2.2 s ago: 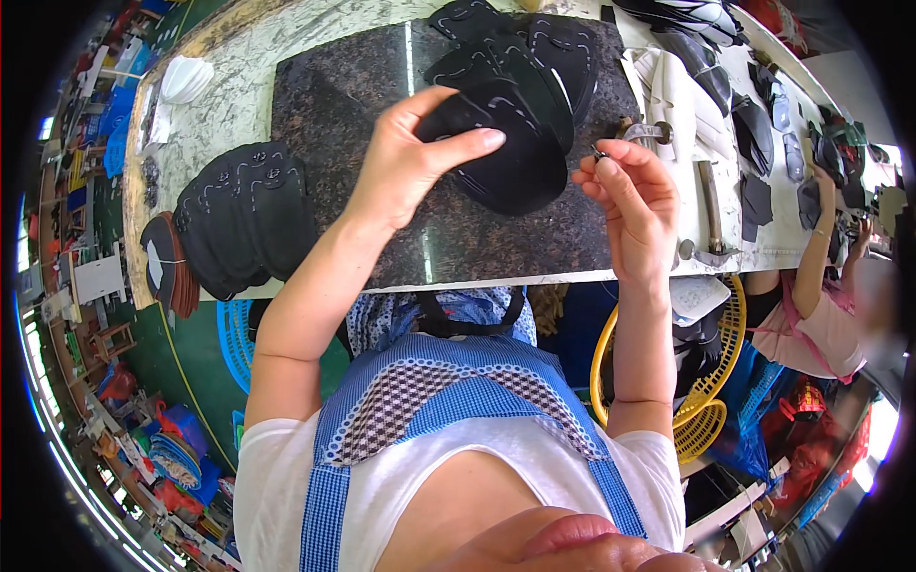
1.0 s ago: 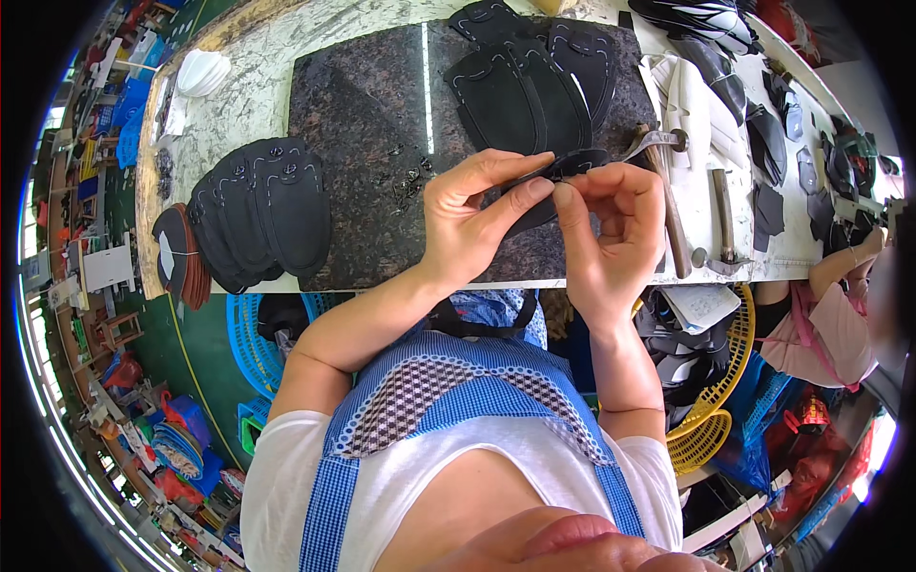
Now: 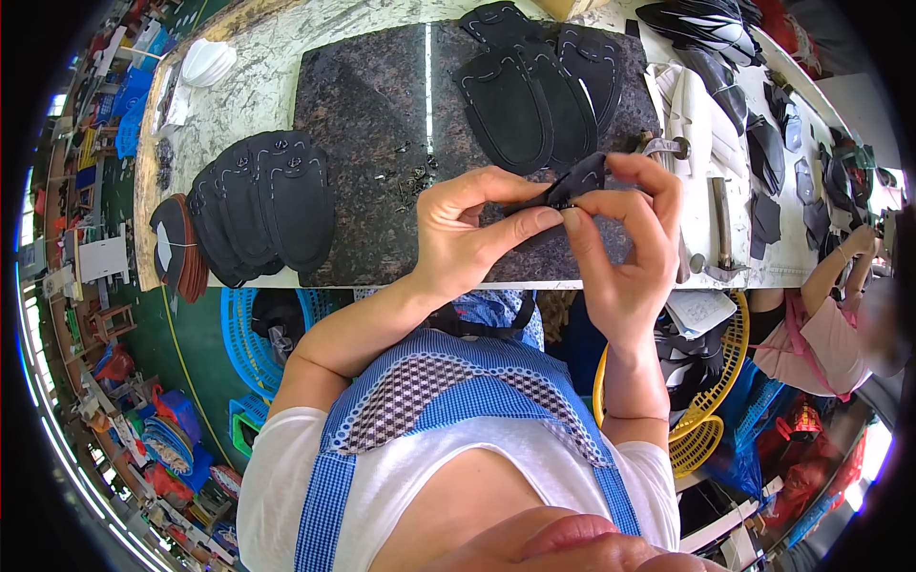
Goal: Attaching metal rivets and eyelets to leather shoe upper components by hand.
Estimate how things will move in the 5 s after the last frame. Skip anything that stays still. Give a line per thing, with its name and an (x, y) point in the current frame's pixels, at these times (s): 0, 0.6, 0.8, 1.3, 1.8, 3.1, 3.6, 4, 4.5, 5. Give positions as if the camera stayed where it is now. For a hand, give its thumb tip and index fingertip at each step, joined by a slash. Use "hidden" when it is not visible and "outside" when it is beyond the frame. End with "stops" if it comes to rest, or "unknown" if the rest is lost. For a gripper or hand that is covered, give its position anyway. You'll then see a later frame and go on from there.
black leather shoe upper: (565, 190) (526, 255) (507, 270) (383, 249) (309, 181) stops
black leather shoe upper: (507, 112) (507, 112) (507, 112) (507, 112) (507, 112) (504, 113) (508, 136) (517, 136) (506, 218) (459, 263)
small metal rivet ornament: (567, 206) (533, 243) (505, 256) (369, 178) (297, 141) stops
small metal rivet ornament: hidden hidden hidden hidden (372, 180) (532, 130) (525, 112) (535, 140) (513, 195) (451, 251)
left hand: (547, 220)/(543, 194) (532, 249)/(532, 230) (511, 264)/(506, 243) (361, 228)/(357, 208) (382, 182)/(393, 181) (493, 96)/(465, 55) (516, 133)/(516, 90) (522, 157)/(528, 118) (503, 205)/(506, 182) (456, 256)/(457, 240)
right hand: (573, 213)/(590, 198) (554, 247)/(560, 233) (530, 263)/(535, 244) (401, 219)/(397, 197) (414, 167)/(406, 159) (545, 135)/(534, 126) (537, 122)/(549, 90) (543, 145)/(567, 119) (535, 205)/(539, 186) (481, 253)/(480, 233)

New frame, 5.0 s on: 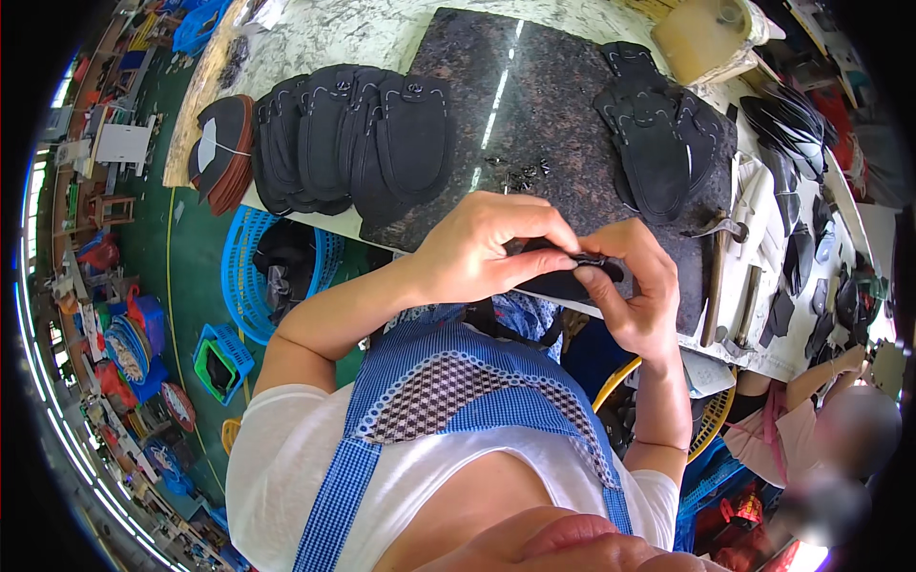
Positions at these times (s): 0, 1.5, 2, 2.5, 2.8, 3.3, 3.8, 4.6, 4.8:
black leather shoe upper: (570, 272) (407, 139) stops
black leather shoe upper: (653, 154) (653, 154) (653, 159) (651, 166) (636, 195) (644, 193) (630, 201) (605, 260) (584, 271)
small metal rivet ornament: (584, 260) (413, 92) stops
small metal rivet ornament: hidden (627, 248) (678, 176) (690, 174) (680, 195) (662, 208) (655, 213) (618, 260) (601, 260)
left hand: (561, 263)/(571, 250) (626, 242)/(616, 247) (651, 144)/(633, 120) (652, 152)/(662, 128) (644, 176)/(656, 152) (633, 204)/(652, 175) (632, 218)/(646, 190) (599, 258)/(618, 246) (585, 265)/(598, 251)
right hand: (582, 268)/(591, 250) (615, 257)/(629, 235) (675, 186)/(668, 174) (690, 187)/(694, 151) (679, 206)/(687, 185) (663, 213)/(690, 192) (650, 223)/(670, 205) (620, 268)/(627, 253) (604, 272)/(614, 253)

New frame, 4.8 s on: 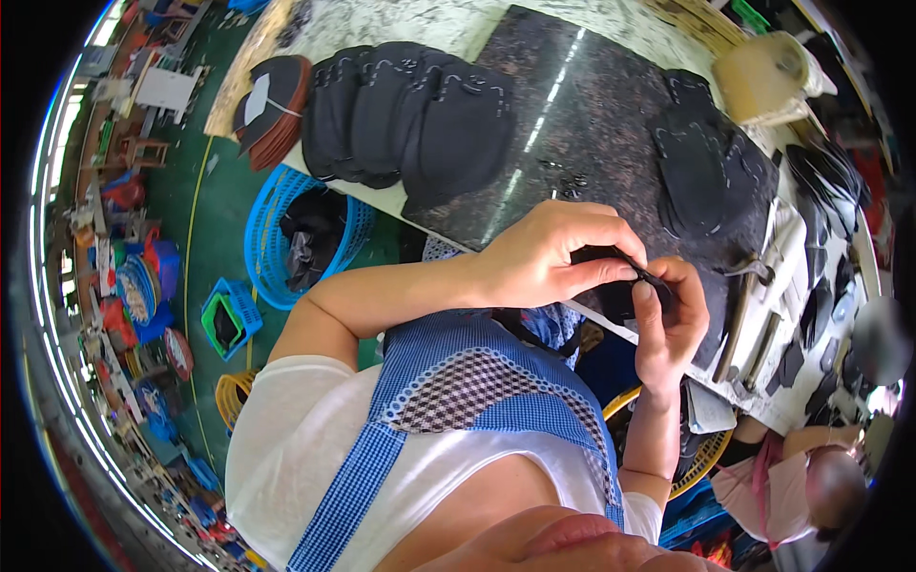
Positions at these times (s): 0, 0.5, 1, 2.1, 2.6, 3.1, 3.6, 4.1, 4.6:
black leather shoe upper: (618, 283) (481, 152) (451, 130) stops
black leather shoe upper: (693, 172) (693, 172) (693, 172) (693, 172) (703, 180) (703, 207) (728, 212) (718, 234) (681, 260)
small metal rivet ornament: (640, 273) (540, 155) (464, 87) stops
small metal rivet ornament: hidden hidden (588, 173) (716, 212) (736, 198) (741, 213) (748, 231) (735, 250) (720, 268)
left hand: (620, 277)/(636, 265) (492, 124)/(494, 104) (582, 188)/(590, 172) (701, 200)/(682, 171) (698, 171)/(705, 141) (695, 208)/(713, 184) (715, 220)/(723, 204) (692, 229)/(707, 217) (691, 245)/(694, 236)
right hand: (637, 286)/(648, 270) (601, 189)/(603, 164) (600, 190)/(600, 178) (699, 225)/(701, 219) (720, 204)/(732, 186) (720, 214)/(746, 204) (726, 231)/(749, 236) (716, 248)/(740, 224) (702, 271)/(711, 258)

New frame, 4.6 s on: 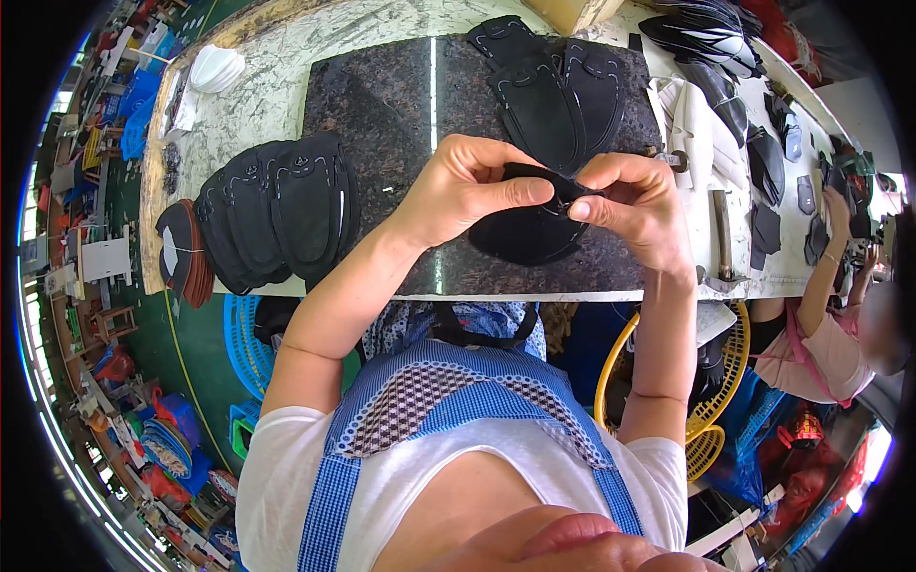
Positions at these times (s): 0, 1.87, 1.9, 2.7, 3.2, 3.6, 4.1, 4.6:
black leather shoe upper: (530, 217) (534, 247) (532, 247) (450, 286) (324, 207) stops
small metal rivet ornament: (560, 207) hidden hidden hidden hidden (348, 165) stops
small metal rivet ornament: hidden hidden hidden hidden hidden (453, 234) (515, 225) (574, 152)
left hand: (547, 192)/(550, 180) (519, 238)/(534, 231) (518, 240)/(532, 234) (436, 288)/(435, 266) (371, 195)/(362, 166) (476, 215)/(486, 212) (524, 217)/(526, 229) (529, 108)/(502, 53)
right hand: (573, 211)/(577, 193) (555, 249)/(557, 230) (552, 251)/(554, 232) (464, 283)/(457, 255) (449, 185)/(445, 177) (485, 237)/(480, 191) (532, 234)/(539, 217) (589, 163)/(583, 148)

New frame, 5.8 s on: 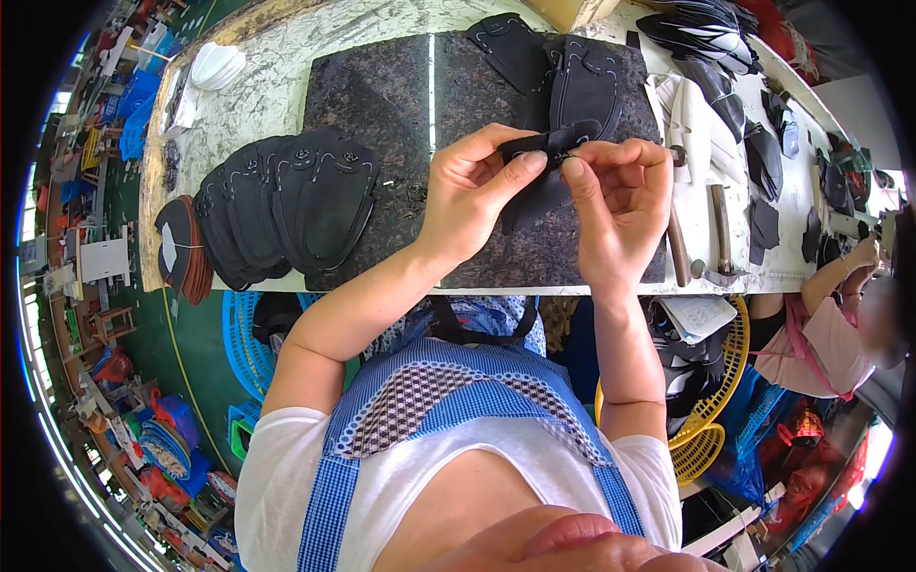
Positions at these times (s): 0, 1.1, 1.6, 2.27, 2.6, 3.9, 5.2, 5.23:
black leather shoe upper: (544, 164) (529, 248) (401, 248) (324, 205) stops
black leather shoe upper: (587, 89) (587, 89) (587, 89) (587, 89) (587, 89) (550, 188) (560, 233) (563, 236)
small metal rivet ornament: (563, 157) (544, 224) (414, 181) (319, 158) stops
small metal rivet ornament: hidden hidden hidden (413, 211) (486, 234) (575, 163) (564, 222) (565, 225)
left hand: (539, 162)/(541, 142) (532, 228)/(540, 209) (389, 225)/(383, 204) (429, 219)/(438, 224) (516, 240)/(514, 249) (548, 166)/(553, 139) (573, 240)/(580, 215) (575, 242)/(582, 219)
right hand: (571, 163)/(613, 155) (551, 229)/(554, 213) (427, 221)/(426, 194) (441, 235)/(431, 207) (508, 254)/(506, 217) (582, 176)/(584, 159) (586, 222)/(612, 183) (587, 221)/(618, 174)

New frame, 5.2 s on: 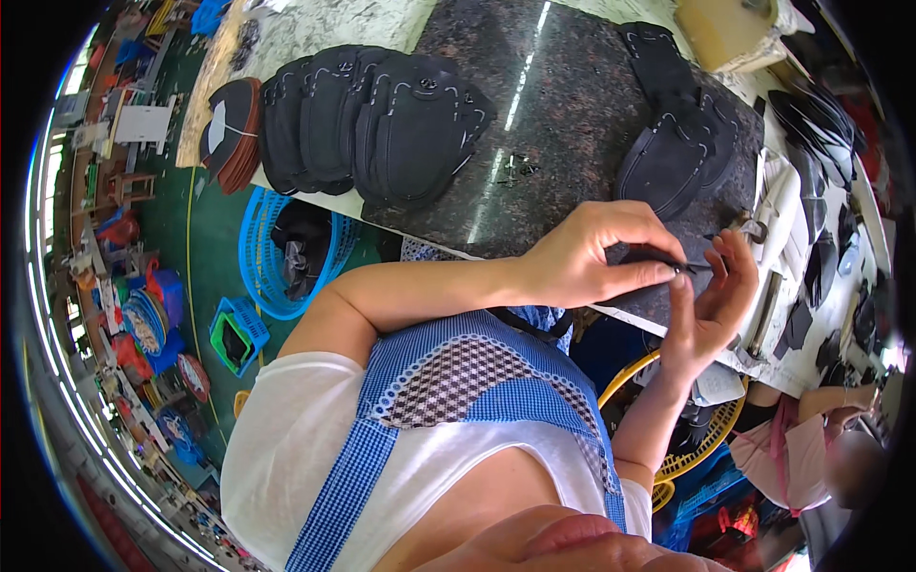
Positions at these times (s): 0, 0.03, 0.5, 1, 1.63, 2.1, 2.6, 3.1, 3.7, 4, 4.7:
black leather shoe upper: (651, 266) (653, 270) (651, 274) (629, 305) (419, 140) (415, 131) stops
black leather shoe upper: (664, 166) (664, 166) (664, 166) (664, 166) (664, 166) (664, 166) (664, 166) (664, 166) (652, 170) (659, 235) (652, 248)
small metal rivet ornament: (680, 269) (681, 272) (665, 270) (651, 306) (490, 139) (413, 81) stops
small metal rivet ornament: hidden hidden hidden hidden (534, 160) (576, 173) (629, 236) (663, 257) (716, 257) (692, 243) (674, 259)
left hand: (664, 280)/(679, 260) (665, 283)/(680, 265) (635, 267)/(664, 257) (621, 295)/(647, 287) (427, 87)/(428, 59) (560, 187)/(572, 177) (629, 246)/(625, 250) (662, 259)/(657, 260) (656, 144)/(668, 103) (666, 222)/(677, 195) (660, 262)/(674, 241)
right hand: (678, 267)/(715, 242) (680, 266)/(723, 236) (653, 275)/(672, 261) (630, 304)/(642, 287) (555, 172)/(551, 159) (578, 187)/(582, 169) (620, 253)/(633, 220) (661, 266)/(675, 257) (718, 264)/(720, 251) (692, 259)/(705, 239) (673, 268)/(701, 264)

